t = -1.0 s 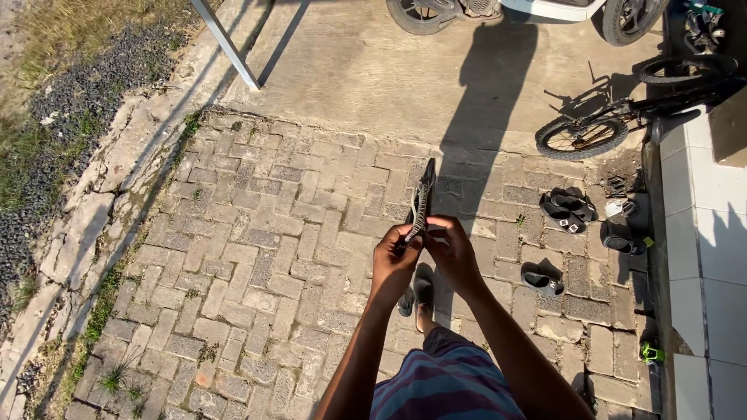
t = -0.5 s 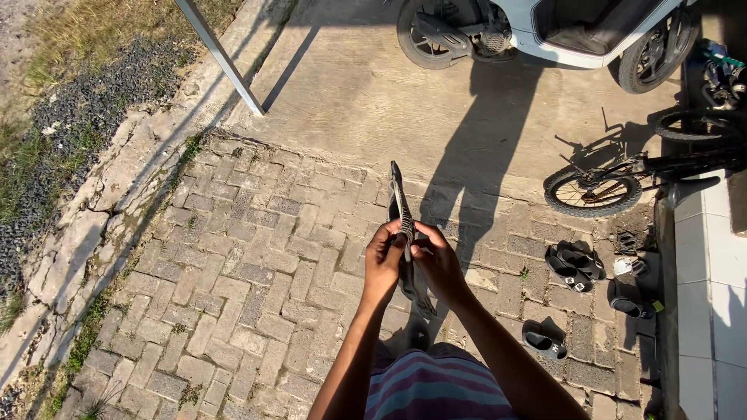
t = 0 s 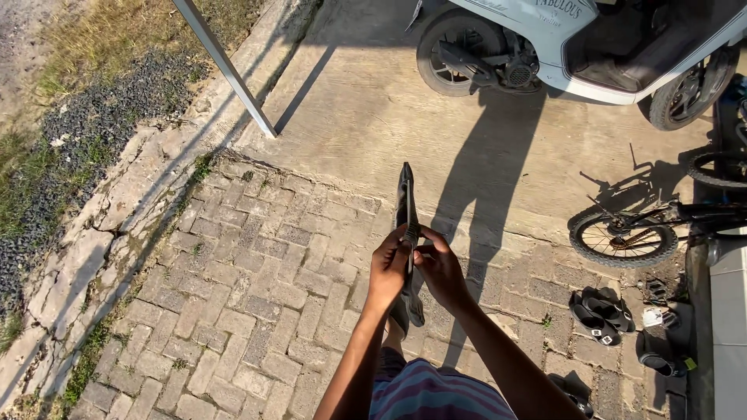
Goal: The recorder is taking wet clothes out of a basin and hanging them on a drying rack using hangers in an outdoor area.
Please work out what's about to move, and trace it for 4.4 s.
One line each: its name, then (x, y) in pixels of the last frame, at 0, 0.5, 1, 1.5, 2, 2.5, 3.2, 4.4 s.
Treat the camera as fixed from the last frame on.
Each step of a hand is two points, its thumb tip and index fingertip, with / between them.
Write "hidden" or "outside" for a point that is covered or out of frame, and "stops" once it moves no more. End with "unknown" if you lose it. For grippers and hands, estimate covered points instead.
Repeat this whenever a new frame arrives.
grey-green shorts on a hanger: (409, 224) (362, 119) (320, 48) outside outside outside outside outside
left hand: (406, 244)/(410, 227) (357, 143)/(361, 128) (310, 66)/(313, 47) outside outside outside outside outside
right hand: (414, 256)/(420, 230) (359, 160)/(367, 133) (319, 92)/(324, 63) (301, 4)/outside outside outside outside outside

